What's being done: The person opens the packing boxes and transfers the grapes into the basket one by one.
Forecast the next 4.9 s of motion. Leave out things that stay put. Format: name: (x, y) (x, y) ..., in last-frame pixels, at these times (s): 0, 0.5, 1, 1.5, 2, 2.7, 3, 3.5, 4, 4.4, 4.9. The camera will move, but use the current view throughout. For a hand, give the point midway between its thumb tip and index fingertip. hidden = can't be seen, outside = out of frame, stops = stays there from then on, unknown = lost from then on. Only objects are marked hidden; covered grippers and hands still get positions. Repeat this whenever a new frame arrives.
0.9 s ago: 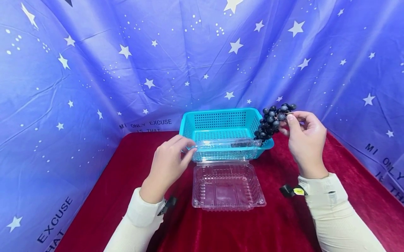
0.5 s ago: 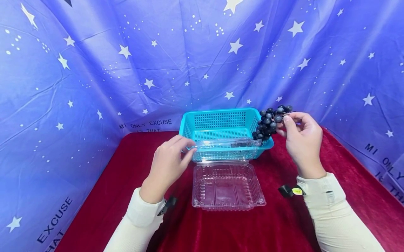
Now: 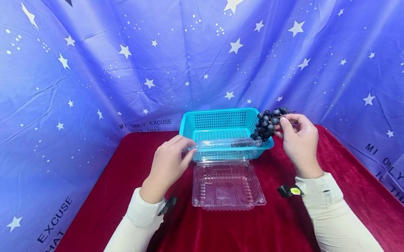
bunch of dark grapes: (268, 124) (266, 126) (263, 128) (260, 130) (259, 131) (256, 133) (253, 134) (250, 135) (248, 136) (247, 137) (239, 142)
right hand: (288, 119) (283, 121) (280, 123) (275, 125) (273, 128) (271, 130) (267, 134) (264, 138) (262, 139) stops

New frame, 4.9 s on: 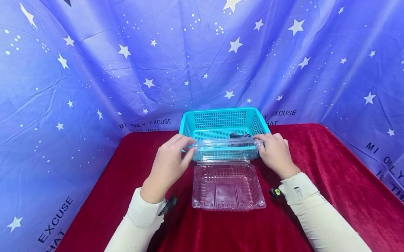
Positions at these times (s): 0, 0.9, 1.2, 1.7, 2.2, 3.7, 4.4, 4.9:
right hand: (261, 139) (265, 141) (265, 141) (261, 142) (260, 141) (260, 148) (259, 145) (258, 145)

